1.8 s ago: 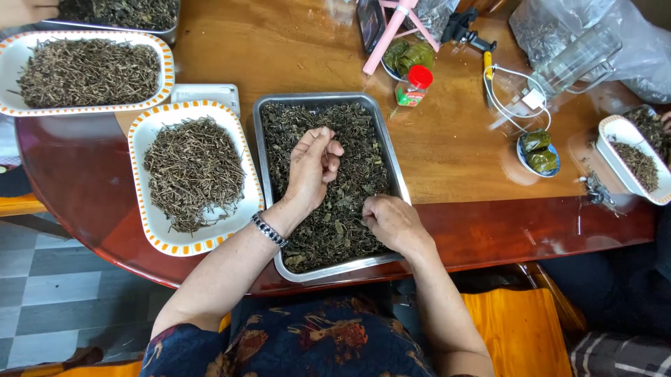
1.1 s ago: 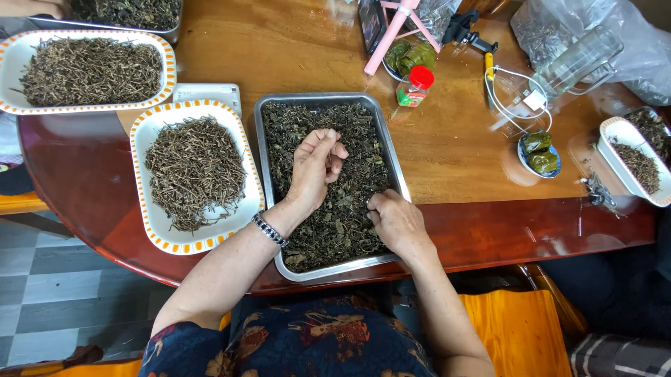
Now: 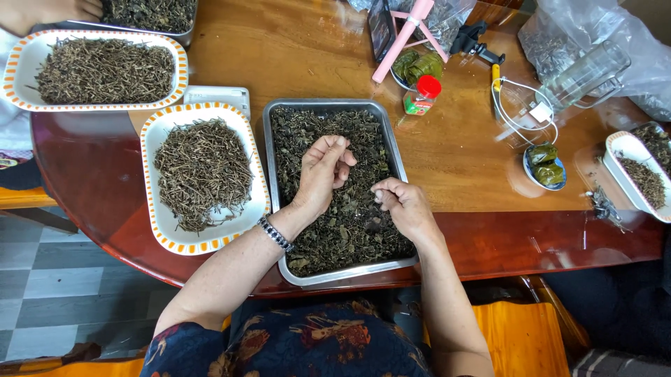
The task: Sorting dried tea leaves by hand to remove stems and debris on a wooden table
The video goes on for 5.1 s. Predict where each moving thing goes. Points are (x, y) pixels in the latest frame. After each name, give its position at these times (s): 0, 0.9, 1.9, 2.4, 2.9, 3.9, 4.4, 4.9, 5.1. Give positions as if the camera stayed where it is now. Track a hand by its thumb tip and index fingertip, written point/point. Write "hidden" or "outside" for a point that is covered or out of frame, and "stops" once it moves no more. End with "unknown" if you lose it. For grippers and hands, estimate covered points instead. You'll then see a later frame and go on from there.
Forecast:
left hand: (340, 138)/(345, 144) (331, 126)/(337, 130) (319, 168)/(323, 163) (336, 169)/(339, 165) (349, 169)/(351, 165) (342, 166)/(344, 164) (336, 167)/(341, 167) (333, 177)/(338, 177) (334, 175)/(339, 177)
right hand: (379, 192)/(373, 193) (359, 162)/(356, 159) (363, 160)/(359, 159) (369, 151)/(361, 149) (358, 161)/(358, 157) (371, 171)/(369, 168) (367, 179)/(366, 176) (376, 154)/(375, 152) (382, 150)/(381, 146)

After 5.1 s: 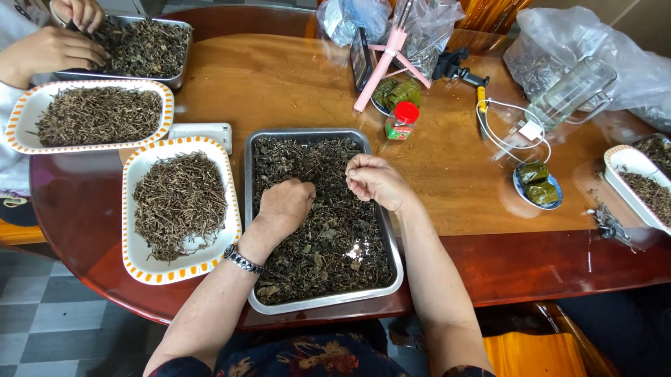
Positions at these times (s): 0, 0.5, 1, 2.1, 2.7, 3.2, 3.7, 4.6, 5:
left hand: (307, 201)/(313, 203) (316, 185)/(317, 184) (302, 167)/(308, 174) (308, 167)/(314, 168) (335, 188)/(334, 175) (322, 175)/(323, 172) (315, 168)/(317, 173) (331, 185)/(332, 179) (319, 171)/(319, 180)
right hand: (349, 174)/(347, 171) (345, 181)/(343, 175) (345, 175)/(351, 174) (339, 214)/(337, 211) (335, 187)/(337, 192) (341, 174)/(344, 183) (341, 202)/(343, 198) (334, 193)/(337, 193) (340, 204)/(339, 199)

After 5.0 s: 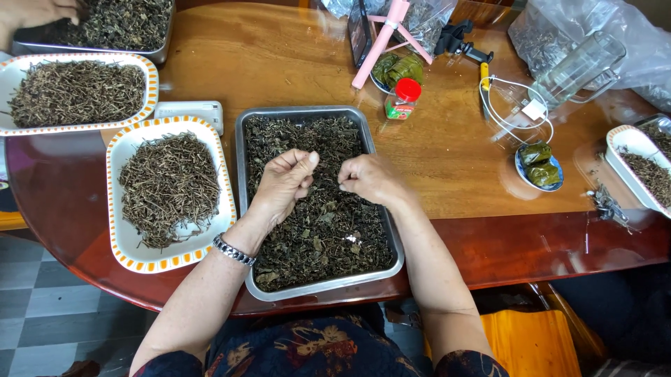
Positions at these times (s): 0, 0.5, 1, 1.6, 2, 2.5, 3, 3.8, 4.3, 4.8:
left hand: (316, 153)/(316, 162) (309, 149)/(307, 158) (312, 151)/(307, 160) (306, 148)/(309, 153) (310, 153)/(315, 150) (308, 151)/(321, 158) (295, 143)/(315, 163) (294, 144)/(309, 157) (283, 141)/(299, 150) (277, 140)/(291, 144)
right hand: (338, 188)/(337, 182) (335, 192)/(336, 190) (331, 179)/(335, 179) (338, 160)/(333, 167) (341, 151)/(340, 155) (352, 137)/(350, 128) (319, 169)/(312, 144) (342, 229)/(340, 197) (339, 183)/(346, 161) (353, 175)/(347, 163)

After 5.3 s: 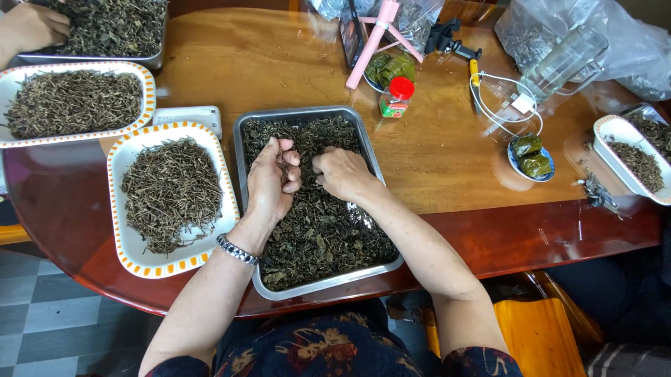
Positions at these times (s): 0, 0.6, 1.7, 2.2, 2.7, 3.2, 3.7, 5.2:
left hand: (272, 140)/(288, 144) (280, 138)/(294, 145) (290, 139)/(299, 147) (314, 150)/(316, 150) (311, 147)/(313, 147) stops
right hand: (319, 179)/(317, 176) (324, 179)/(318, 178) (323, 177)/(321, 171) (334, 160)/(324, 161) (358, 149)/(354, 145) (359, 154)/(362, 150) (335, 180)/(334, 178) (344, 163)/(340, 160)

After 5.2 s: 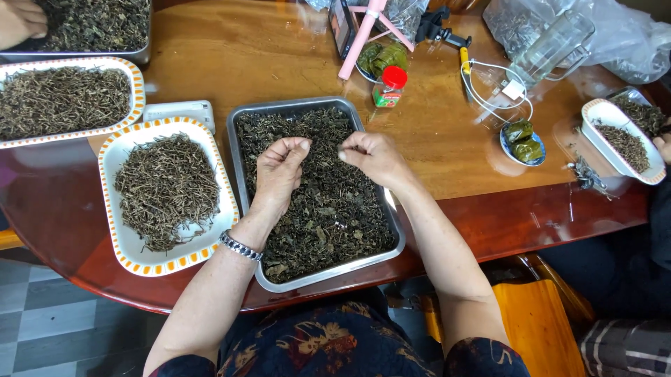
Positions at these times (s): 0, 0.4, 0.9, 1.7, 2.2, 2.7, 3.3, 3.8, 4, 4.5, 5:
left hand: (307, 144)/(309, 144) (307, 143)/(310, 143) (309, 146)/(311, 146) (319, 155)/(320, 156) (275, 130)/(277, 138) (283, 133)/(279, 133) (290, 140)/(287, 132) (332, 163)/(331, 149) (342, 165)/(342, 151) (332, 158)/(334, 156) (322, 154)/(327, 157)
right hand: (342, 155)/(338, 151) (355, 182)/(350, 177) (354, 173)/(350, 169) (326, 152)/(326, 164) (322, 181)/(319, 174) (309, 189)/(301, 188) (324, 186)/(322, 185) (340, 163)/(337, 172) (341, 166)/(339, 175) (348, 169)/(348, 181) (347, 179)/(343, 180)

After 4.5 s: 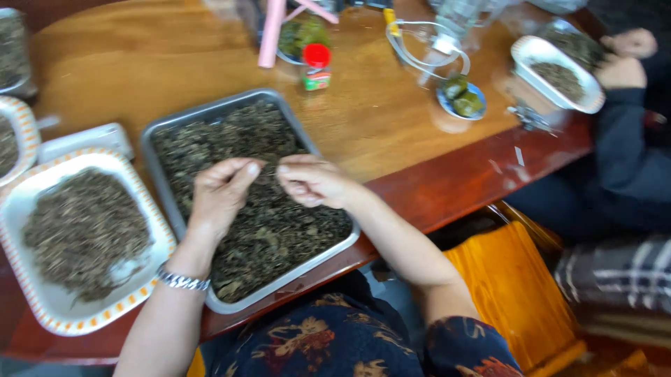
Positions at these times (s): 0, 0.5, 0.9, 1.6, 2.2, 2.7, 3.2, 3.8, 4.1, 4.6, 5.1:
left hand: (258, 160)/(262, 157) (245, 158)/(254, 160) (241, 154)/(252, 170) (273, 178)/(270, 168) (202, 159)/(206, 160) (196, 157)/(198, 155) (255, 169)/(249, 161) (232, 154)/(235, 158) (218, 154)/(222, 160) (214, 161)/(218, 158) (220, 159)/(228, 155)
right hand: (278, 168)/(282, 180) (281, 178)/(276, 180) (281, 171)/(279, 176) (273, 174)/(276, 178) (254, 192)/(255, 192) (261, 171)/(265, 176) (270, 158)/(272, 167) (278, 160)/(280, 167) (278, 164)/(283, 173) (296, 170)/(293, 167) (271, 208)/(265, 210)

